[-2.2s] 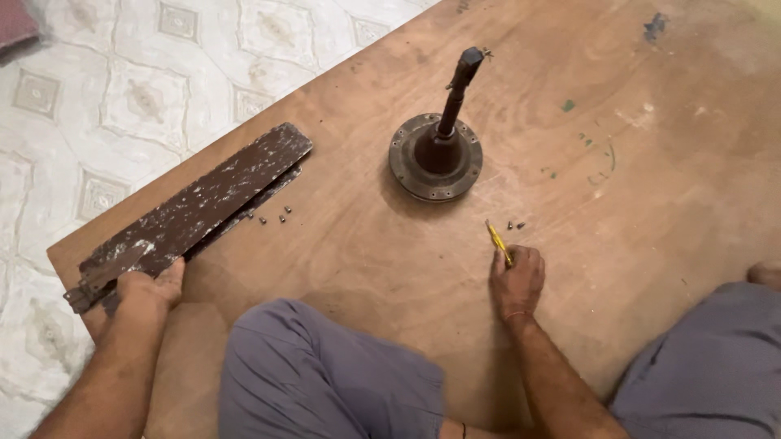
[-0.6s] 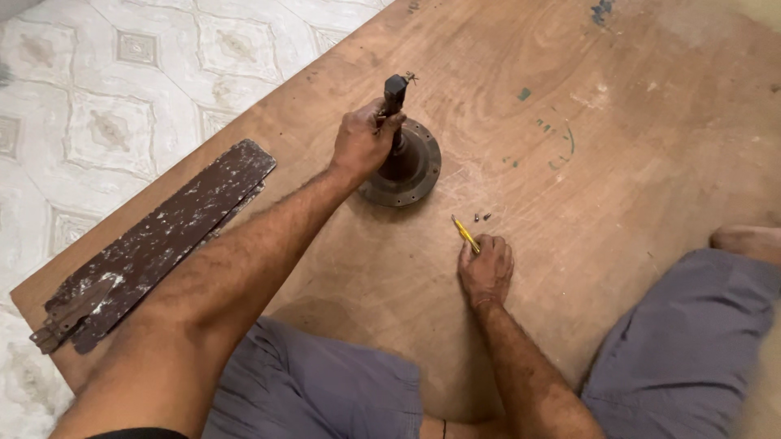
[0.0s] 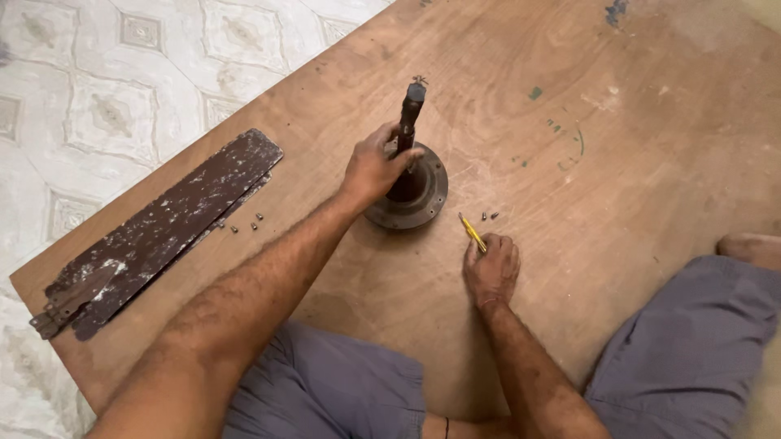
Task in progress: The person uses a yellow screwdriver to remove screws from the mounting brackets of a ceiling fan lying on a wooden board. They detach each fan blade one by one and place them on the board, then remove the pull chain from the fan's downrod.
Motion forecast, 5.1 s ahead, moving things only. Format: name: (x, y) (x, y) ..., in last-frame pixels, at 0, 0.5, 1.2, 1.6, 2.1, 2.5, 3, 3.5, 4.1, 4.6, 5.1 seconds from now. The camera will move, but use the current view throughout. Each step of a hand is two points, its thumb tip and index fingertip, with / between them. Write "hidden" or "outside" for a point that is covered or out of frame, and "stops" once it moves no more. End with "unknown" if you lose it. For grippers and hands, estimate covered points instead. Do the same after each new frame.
ceiling fan motor with downrod: (405, 174) (400, 171) (395, 170) (387, 170) (373, 171) stops
left hand: (421, 152)/(404, 128) (416, 169)/(400, 140) (402, 157)/(398, 129) (397, 154)/(386, 123) (385, 142)/(383, 108) (383, 139)/(378, 112) stops
right hand: (473, 242)/(483, 240) (473, 241)/(483, 239) (473, 227)/(489, 221) (398, 141)/(404, 141) (380, 135)/(391, 147) (383, 131)/(393, 145) (383, 135)/(393, 145) (374, 144)/(387, 140) (374, 147)/(384, 140) (382, 148)/(393, 143) (379, 147)/(388, 135)

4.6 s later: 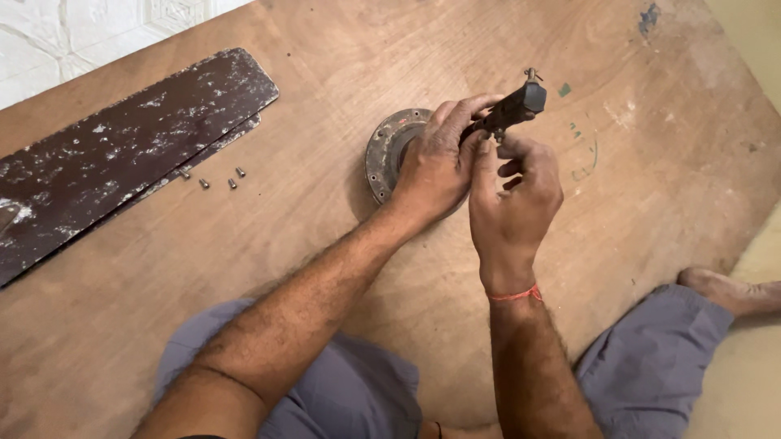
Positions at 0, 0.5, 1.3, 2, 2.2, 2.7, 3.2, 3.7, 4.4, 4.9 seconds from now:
right hand: (485, 147)/(503, 145) (494, 149)/(513, 137) (501, 143)/(500, 146) (492, 140)/(497, 152) (507, 133)/(493, 155) (503, 137)/(494, 151) (507, 137)/(495, 150) (503, 137)/(496, 152) (502, 139)/(494, 149) (508, 136)/(494, 152)

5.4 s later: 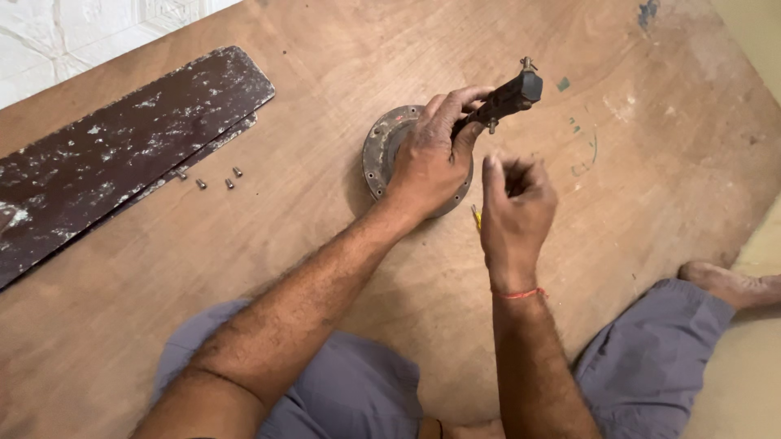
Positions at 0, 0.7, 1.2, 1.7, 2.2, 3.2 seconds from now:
small metal washer: (493, 123) (493, 123) (475, 178) (464, 214) (456, 239) (457, 241)
right hand: (491, 162)/(495, 173) (482, 200)/(474, 210) (493, 121)/(499, 135) (500, 176)/(504, 187) (451, 239)/(463, 242) (487, 117)/(533, 92)

